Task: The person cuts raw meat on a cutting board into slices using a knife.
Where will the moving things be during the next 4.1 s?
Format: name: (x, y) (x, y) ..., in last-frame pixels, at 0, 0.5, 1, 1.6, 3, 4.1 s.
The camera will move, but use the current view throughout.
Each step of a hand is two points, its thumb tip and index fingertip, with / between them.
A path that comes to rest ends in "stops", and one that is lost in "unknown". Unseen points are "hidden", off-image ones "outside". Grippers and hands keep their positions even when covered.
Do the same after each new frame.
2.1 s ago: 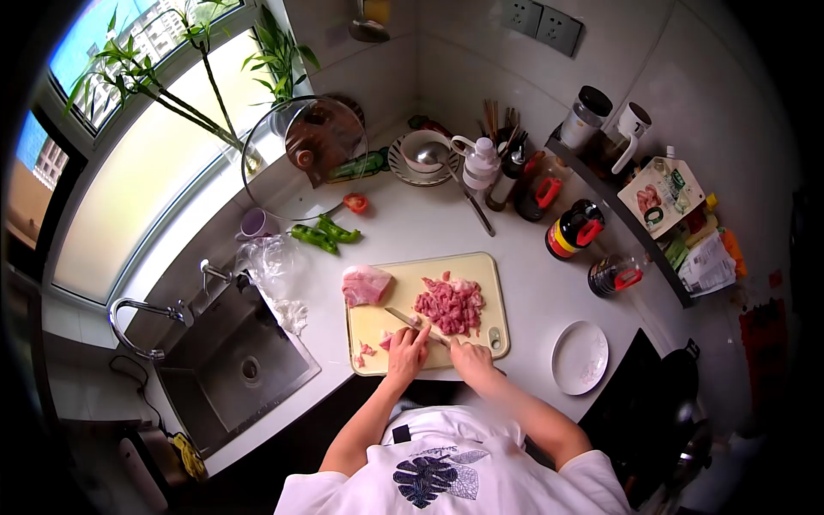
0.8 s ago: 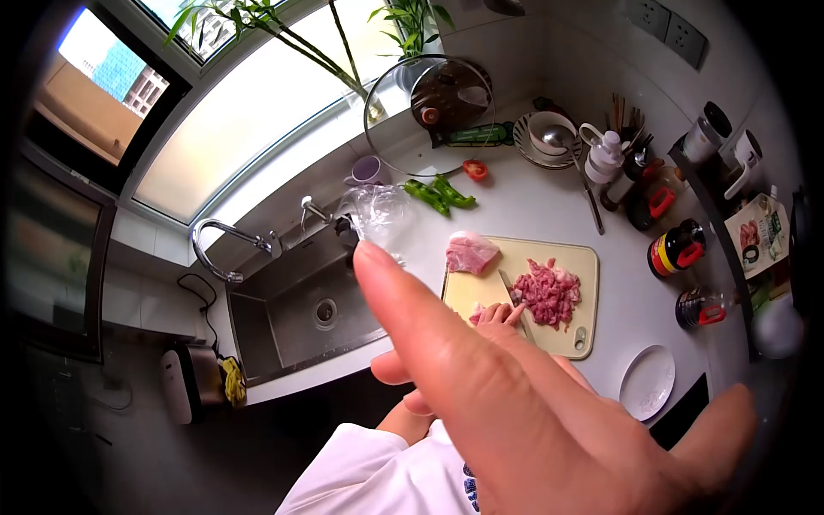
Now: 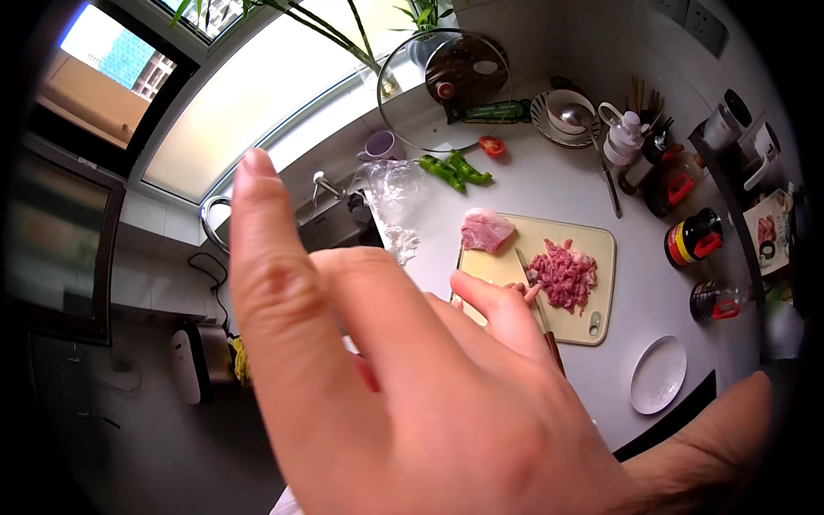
kitchen knife with wooden handle: (539, 309) (539, 309) (537, 305) (558, 300) (560, 320) (574, 318)
small piece of raw pork: (495, 296) (496, 296) (496, 295) (511, 292) (506, 294) (513, 298)
left hand: (526, 304)/(536, 281) (529, 309)/(542, 284) (525, 304)/(535, 280) (524, 311)/(529, 293) (518, 319)/(525, 305) (518, 319)/(527, 304)
right hand: (397, 406)/(371, 370) (410, 387)/(391, 358) (531, 336)/(544, 295) (566, 311)/(571, 307) (573, 333)/(574, 328) (581, 330)/(583, 335)

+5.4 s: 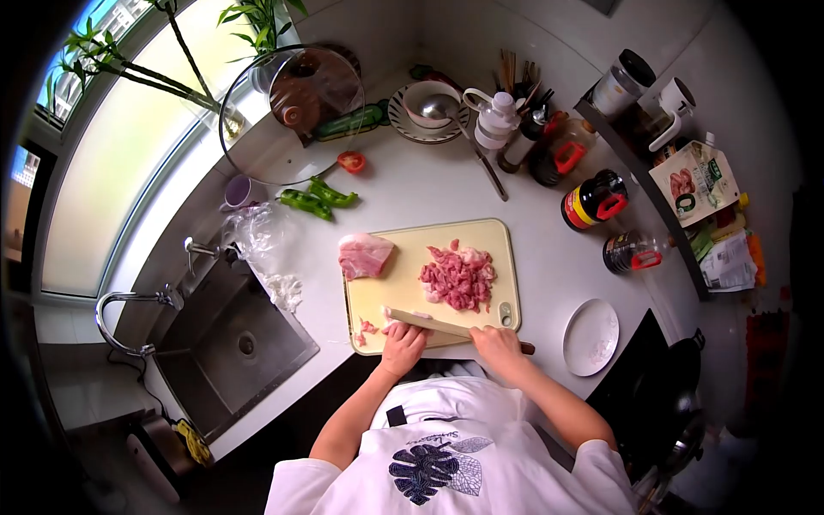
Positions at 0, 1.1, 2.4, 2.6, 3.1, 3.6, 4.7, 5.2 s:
kitchen knife with wooden handle: (458, 331) (476, 311) (474, 336) (452, 319) (440, 306) (477, 330) (460, 316) (475, 339)
left hand: (424, 338)/(428, 327) (416, 323)/(413, 311) (427, 323)/(428, 314) (427, 322)/(428, 315) (428, 322)/(432, 306) (426, 327)/(431, 308) stops
right hand: (476, 339)/(479, 338) (481, 321)/(482, 319) (488, 350)/(490, 348) (469, 332)/(469, 331) (452, 316)/(457, 319) (481, 336)/(488, 336) (465, 327)/(473, 330) (486, 347)/(490, 349)

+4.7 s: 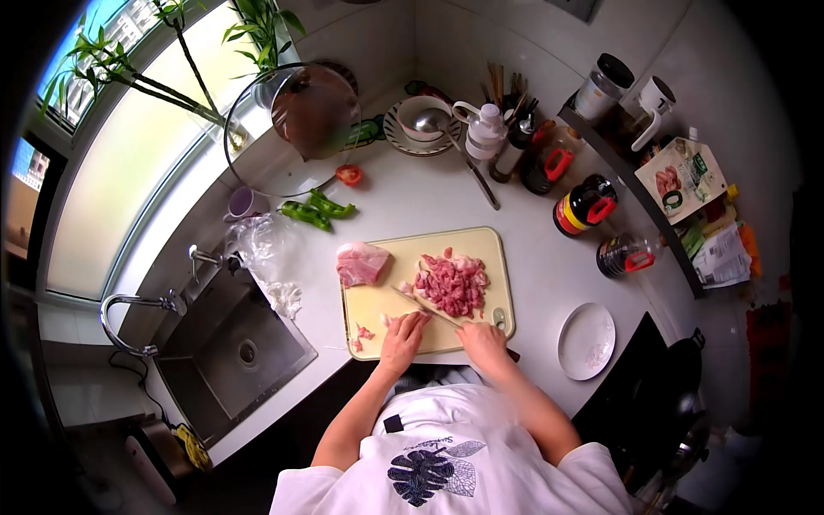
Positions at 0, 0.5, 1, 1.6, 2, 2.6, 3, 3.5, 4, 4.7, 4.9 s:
kitchen knife with wooden handle: (453, 321) (468, 343) (466, 337) (481, 330) (466, 338) (444, 324) (473, 329) (471, 340) (473, 340) (480, 333) (470, 343)
right hand: (459, 331)/(467, 335) (479, 350)/(483, 353) (475, 346)/(482, 348) (486, 337)/(493, 340) (474, 347)/(481, 348) (458, 333)/(462, 334) (484, 336)/(489, 338) (477, 348)/(485, 348) (486, 345)/(489, 347) (485, 340)/(493, 343) (477, 350)/(486, 351)

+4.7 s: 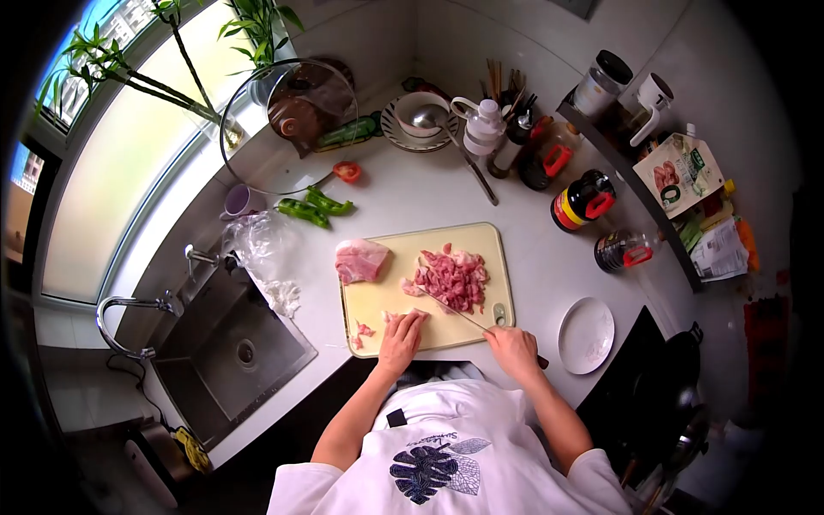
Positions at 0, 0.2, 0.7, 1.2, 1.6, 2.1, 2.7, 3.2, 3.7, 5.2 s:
kitchen knife with wooden handle: (482, 328) (472, 339) (474, 338) (460, 331) (469, 329) (438, 325) (418, 315) (470, 326) (466, 321) (445, 318)
small piece of raw pork: (404, 314) (402, 315) (402, 316) (401, 316) (402, 316) (401, 316) (398, 316) (407, 294) (413, 303) (401, 316)
left hand: (419, 332)/(422, 314) (417, 332)/(419, 316) (419, 332)/(420, 318) (417, 330)/(419, 317) (417, 330)/(419, 315) (416, 328)/(417, 317) (417, 329)/(417, 317) (412, 303)/(404, 285) (409, 326)/(409, 308) (418, 331)/(423, 315)
right hand: (486, 336)/(495, 338) (479, 345)/(487, 346) (489, 348)/(489, 350) (467, 337)/(475, 341) (476, 336)/(484, 337) (444, 332)/(453, 336) (425, 321)/(435, 324) (473, 333)/(482, 335) (472, 330)/(482, 336) (457, 325)/(461, 327)

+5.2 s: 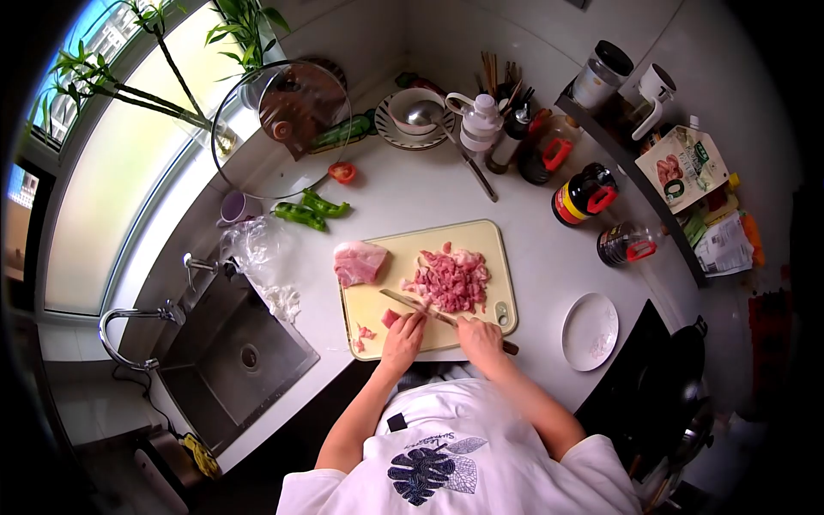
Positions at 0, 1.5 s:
kitchen knife with wooden handle: (447, 319) (468, 317)
right hand: (458, 326)/(463, 327) (472, 324)/(482, 326)

